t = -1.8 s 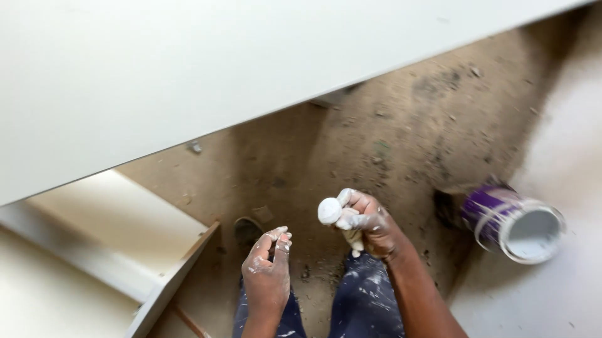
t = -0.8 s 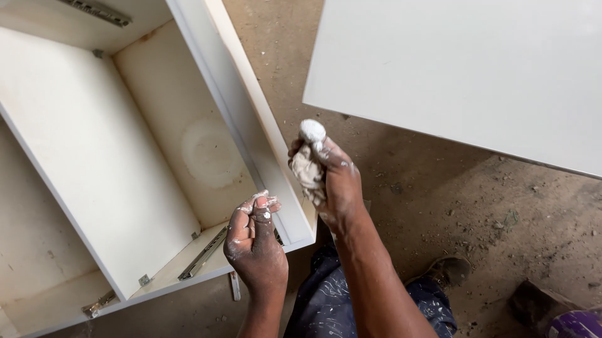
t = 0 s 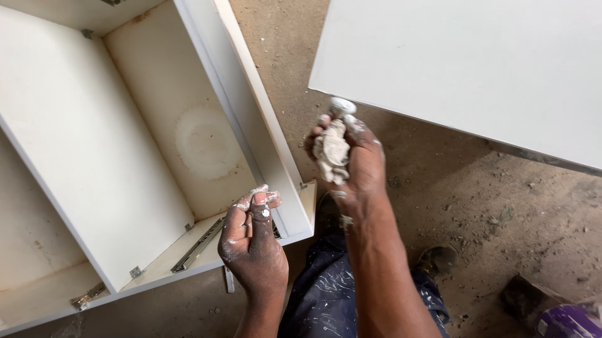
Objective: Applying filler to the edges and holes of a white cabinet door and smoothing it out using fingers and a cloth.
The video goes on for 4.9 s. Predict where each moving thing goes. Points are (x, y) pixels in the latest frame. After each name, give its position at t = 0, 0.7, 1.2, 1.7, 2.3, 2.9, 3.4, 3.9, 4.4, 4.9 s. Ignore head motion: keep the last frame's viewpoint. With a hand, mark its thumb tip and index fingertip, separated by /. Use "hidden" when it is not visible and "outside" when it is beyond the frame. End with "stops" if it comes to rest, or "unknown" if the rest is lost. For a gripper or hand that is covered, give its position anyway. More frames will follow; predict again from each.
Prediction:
white wadded cloth pad: (334, 141) (371, 148) (533, 184) (443, 155) (297, 94) (361, 177) outside outside outside outside
left hand: (257, 200)/(264, 196) (308, 213)/(316, 212) (358, 245)/(364, 242) (303, 238)/(310, 231) (234, 231)/(247, 225) (309, 227)/(320, 222) (576, 311)/(569, 309) outside outside outside
right hand: (343, 119)/(331, 108) (383, 128)/(361, 114) (548, 179)/(542, 182) (450, 146)/(441, 142) (297, 89)/(293, 84) (365, 181)/(361, 180) outside outside outside outside

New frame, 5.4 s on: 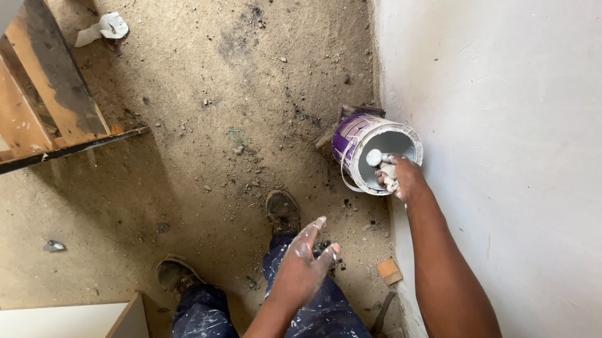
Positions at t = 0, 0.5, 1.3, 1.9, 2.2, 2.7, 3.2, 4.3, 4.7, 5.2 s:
white wadded cloth pad: (384, 169) (378, 153) (379, 170) (370, 173) (359, 179) (261, 242) outside outside outside outside
open purple paint can: (378, 154) (378, 154) (378, 154) (374, 154) (359, 165) (258, 220) (116, 296) outside outside outside
left hand: (339, 245)/(323, 216) (347, 199)/(334, 181) (346, 192)/(339, 170) (350, 192)/(354, 177) (337, 202)/(341, 186) (234, 273)/(241, 257) outside/(111, 336) outside outside outside
right hand: (392, 156)/(383, 159) (374, 152)/(384, 144) (380, 160)/(377, 162) (370, 163)/(369, 163) (361, 164)/(359, 168) (249, 225)/(254, 225) (66, 337)/outside outside outside outside

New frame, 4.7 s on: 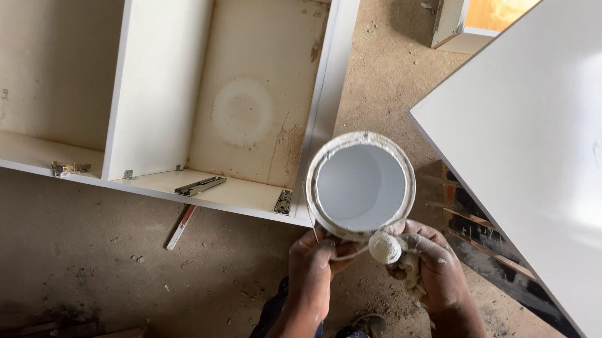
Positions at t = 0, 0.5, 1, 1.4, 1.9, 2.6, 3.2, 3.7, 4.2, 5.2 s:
white wadded cloth pad: (396, 257) (388, 200) (382, 196) (391, 183) (443, 58) (408, 94) (400, 96) (414, 73) (415, 78) outside
open purple paint can: (360, 186) (326, 104) (324, 106) (327, 101) stops
left hand: (338, 253)/(351, 238) (317, 162)/(326, 154) (316, 156)/(315, 155) (322, 178)/(329, 182) (436, 160)/(441, 154) (510, 112)/(504, 99) (502, 116)/(497, 106) (494, 121)/(495, 111) (447, 135)/(448, 132) (544, 79)/(537, 43)
right hand: (400, 238)/(394, 245) (394, 182)/(381, 181) (389, 176)/(377, 176) (398, 170)/(382, 168) (446, 51)/(429, 57) (412, 97)/(411, 99) (397, 89)/(399, 96) (413, 63)/(419, 80) (408, 74)/(412, 84) outside/(527, 4)

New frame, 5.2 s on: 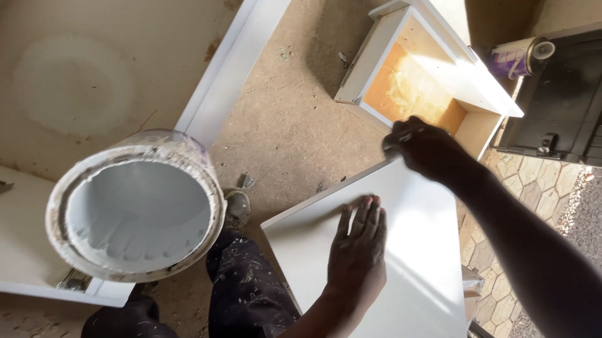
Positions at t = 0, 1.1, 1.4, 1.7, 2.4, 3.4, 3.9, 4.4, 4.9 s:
white wadded cloth pad: (391, 150) (464, 114) (424, 137) (327, 180) (197, 308) outside outside outside outside
open purple paint can: (138, 207) (138, 207) (138, 207) (138, 207) (138, 207) outside outside outside outside
left hand: (374, 246)/(381, 210) (363, 248)/(378, 206) (363, 244)/(378, 207) (365, 251)/(374, 218) (84, 291)/(99, 246) outside outside outside outside
right hand: (414, 151)/(390, 156) (460, 111)/(462, 117) (421, 137)/(428, 143) (328, 173)/(322, 175) (202, 276)/(188, 307) outside outside outside outside

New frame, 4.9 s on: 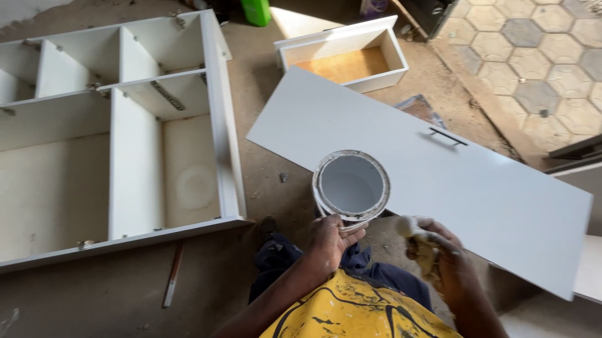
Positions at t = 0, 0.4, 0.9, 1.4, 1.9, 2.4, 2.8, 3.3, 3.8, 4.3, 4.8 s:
white wadded cloth pad: (419, 243) (322, 182) (313, 140) (432, 151) (440, 146) (447, 134) (439, 133) (438, 135) (450, 143) (461, 149) (458, 155)
open purple paint can: (351, 188) (272, 147) (275, 131) (371, 127) (395, 124) (413, 114) (418, 114) (428, 112) (420, 114) (416, 116) (406, 113)
white cabinet door with black handle: (414, 174) (414, 174) (414, 174) (414, 174) (414, 174) (414, 174) (400, 168) (401, 172) (405, 180) (407, 181) (412, 184)
left hand: (342, 223)/(344, 221) (256, 174)/(264, 170) (260, 155)/(264, 157) (357, 148)/(357, 149) (383, 142)/(380, 144) (399, 124)/(393, 131) (406, 132)/(395, 135) (415, 131)/(405, 134) (406, 131)/(395, 134) (400, 131)/(398, 136) (390, 133)/(381, 134)
right hand: (424, 236)/(413, 227) (324, 177)/(325, 168) (312, 135)/(313, 134) (433, 137)/(418, 147) (441, 132)/(430, 141) (445, 135)/(447, 134) (443, 136)/(441, 131) (444, 136)/(443, 135) (454, 143)/(455, 141) (465, 150)/(463, 150) (454, 147)/(457, 157)

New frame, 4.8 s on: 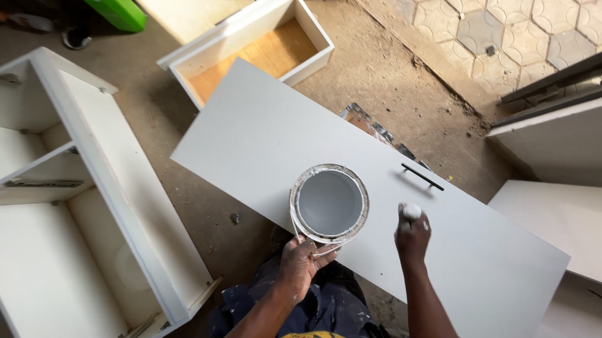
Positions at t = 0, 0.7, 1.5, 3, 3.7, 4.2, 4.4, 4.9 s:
white wadded cloth pad: (409, 214) (313, 330) (86, 242) outside outside outside outside outside
open purple paint can: (329, 204) (215, 293) (34, 228) outside outside outside outside outside
left hand: (316, 241)/(305, 248) outside/(237, 320) (34, 281)/(50, 272) outside outside outside outside outside
right hand: (402, 207)/(409, 213) (291, 335)/(302, 329) (76, 262)/(94, 248) outside outside outside outside outside

